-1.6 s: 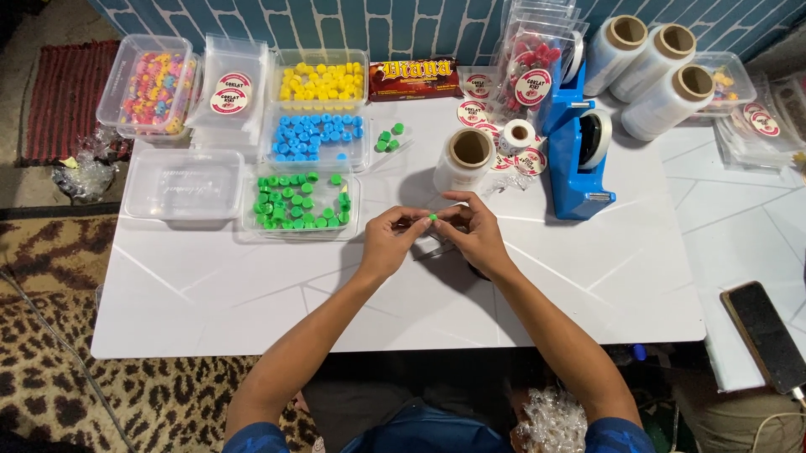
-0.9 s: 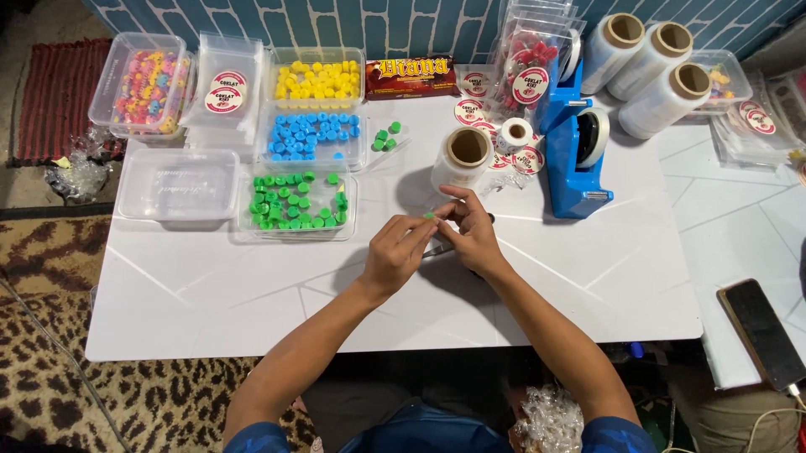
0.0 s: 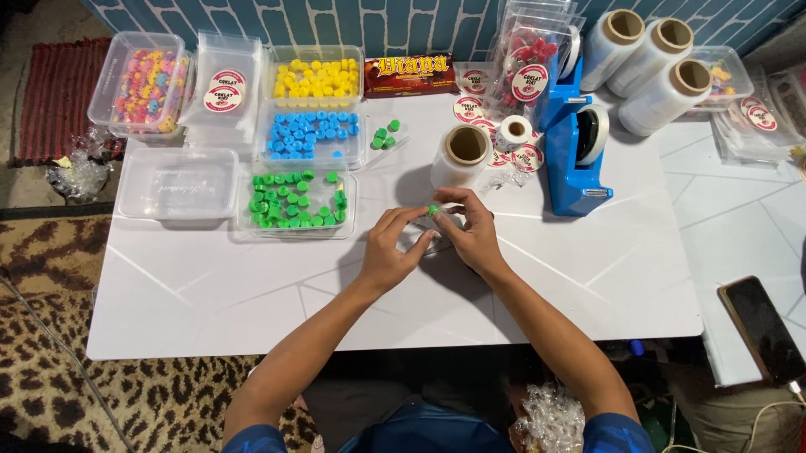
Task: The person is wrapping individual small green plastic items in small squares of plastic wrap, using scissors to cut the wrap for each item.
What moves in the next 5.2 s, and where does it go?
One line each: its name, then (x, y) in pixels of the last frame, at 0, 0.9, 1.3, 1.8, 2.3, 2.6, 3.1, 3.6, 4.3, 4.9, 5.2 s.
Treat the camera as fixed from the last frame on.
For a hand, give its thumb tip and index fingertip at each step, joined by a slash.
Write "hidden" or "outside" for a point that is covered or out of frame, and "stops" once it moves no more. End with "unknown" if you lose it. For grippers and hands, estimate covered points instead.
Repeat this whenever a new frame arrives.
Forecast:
left hand: (431, 230)/(426, 210) (418, 218)/(421, 217) (424, 222)/(425, 222) (435, 230)/(416, 196) (428, 219)/(430, 203) (424, 215)/(430, 205) (424, 215)/(428, 210) (426, 220)/(430, 216) (415, 220)/(406, 189) (421, 215)/(420, 212) (424, 224)/(428, 219)

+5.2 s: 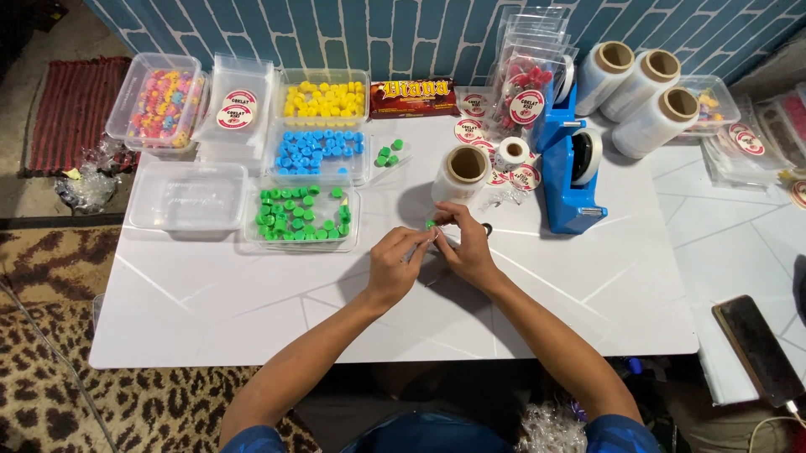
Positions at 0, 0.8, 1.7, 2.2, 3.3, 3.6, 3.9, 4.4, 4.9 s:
right hand: (436, 229)/(438, 205) (434, 235)/(439, 212) (436, 231)/(441, 205) (440, 227)/(448, 203) (440, 231)/(442, 212) (436, 234)/(439, 228) (433, 232)/(436, 228) (438, 242)/(421, 231) (437, 238)/(429, 226)

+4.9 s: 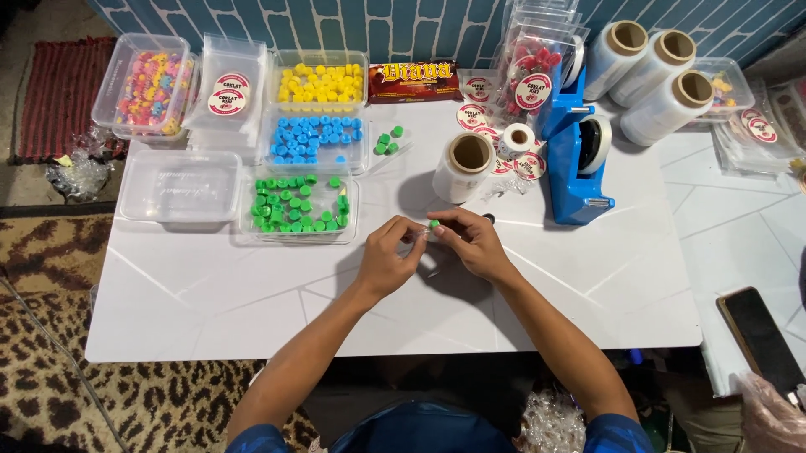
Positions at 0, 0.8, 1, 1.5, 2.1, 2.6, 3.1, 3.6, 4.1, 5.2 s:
small green plastic cap in clear wrap: (433, 224) (429, 229) (427, 234) (424, 240) (425, 237) (423, 238) (419, 241) (421, 240) stops
left hand: (423, 234)/(423, 234) (422, 235)/(419, 227) (422, 240)/(416, 242) (417, 241)/(412, 260) stops
right hand: (438, 229)/(430, 217) (433, 237)/(430, 223) (432, 239)/(428, 228) (427, 246)/(425, 235) (428, 243)/(421, 235) (424, 252)/(422, 232) (425, 247)/(420, 245) (427, 247)/(422, 238) stops

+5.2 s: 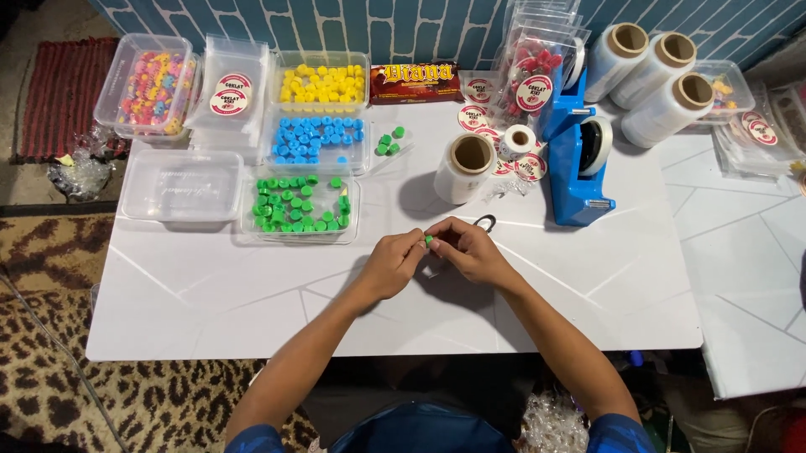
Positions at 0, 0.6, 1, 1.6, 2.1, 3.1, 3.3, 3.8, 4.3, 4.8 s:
small green plastic cap in clear wrap: (428, 239) (425, 243) (426, 239) (426, 242) (420, 243) (428, 242) (420, 244) (421, 243) (412, 230) (401, 219)
left hand: (419, 240)/(416, 259) (416, 243)/(411, 260) (416, 241)/(415, 257) (417, 243)/(417, 259) (418, 245)/(408, 255) (420, 244)/(414, 263) (417, 247)/(405, 253) (418, 245)/(410, 252) (403, 232)/(403, 251) (393, 223)/(393, 241)
right hand: (432, 245)/(426, 238) (429, 249)/(425, 236) (434, 238)/(424, 235) (432, 242)/(423, 237) (429, 247)/(421, 243) (432, 245)/(422, 240) (429, 247)/(420, 240) (430, 251)/(421, 245) (489, 263)/(489, 230) (494, 268)/(493, 248)

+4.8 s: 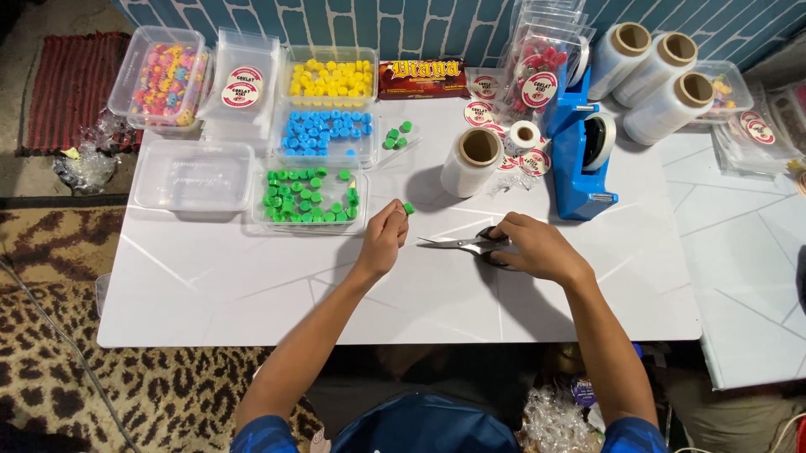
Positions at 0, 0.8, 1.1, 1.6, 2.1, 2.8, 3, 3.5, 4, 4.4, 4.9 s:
small green plastic cap in clear wrap: (408, 208) (405, 212) (420, 218) (429, 213) (428, 211) (425, 209) (412, 210) stops
black-handled scissors: (470, 244) (446, 242) (441, 247) (444, 246) (444, 246) (444, 245) (452, 238) (472, 228) (464, 222) stops
left hand: (401, 212)/(400, 229) (399, 215)/(402, 230) (411, 219)/(413, 236) (418, 215)/(421, 229) (416, 212)/(422, 231) (414, 212)/(419, 226) (403, 210)/(412, 222) (404, 207)/(405, 216) (409, 206)/(410, 217) (434, 225)/(436, 238) (430, 229)/(426, 233)
right hand: (498, 257)/(497, 238) (437, 278)/(457, 249) (434, 279)/(455, 257) (435, 268)/(451, 268) (435, 265)/(450, 271) (433, 261)/(450, 276) (437, 258)/(453, 264) (487, 257)/(491, 237) (475, 247)/(478, 223) (442, 233)/(438, 221) (461, 230)/(463, 229)

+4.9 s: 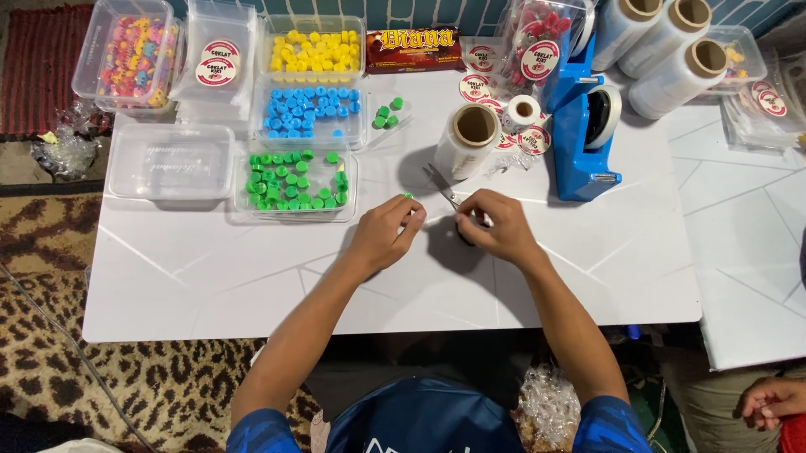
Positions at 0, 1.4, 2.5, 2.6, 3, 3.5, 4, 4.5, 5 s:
small strip of clear tape: hidden hidden (595, 199) (584, 200) (511, 199) (428, 194) (427, 196) hidden hidden
left hand: (423, 214)/(420, 217) (409, 199)/(405, 190) (409, 199)/(403, 187) (409, 199)/(404, 187) (416, 204)/(414, 185) (419, 206)/(422, 190) (419, 206)/(422, 192) (428, 212)/(424, 192) (425, 210)/(420, 190)
right hand: (456, 214)/(458, 213) (616, 169)/(608, 172) (601, 189)/(597, 192) (591, 191)/(590, 199) (513, 200)/(510, 198) (427, 196)/(424, 191) (429, 195)/(426, 194) (425, 197)/(422, 194) (425, 208)/(426, 183)

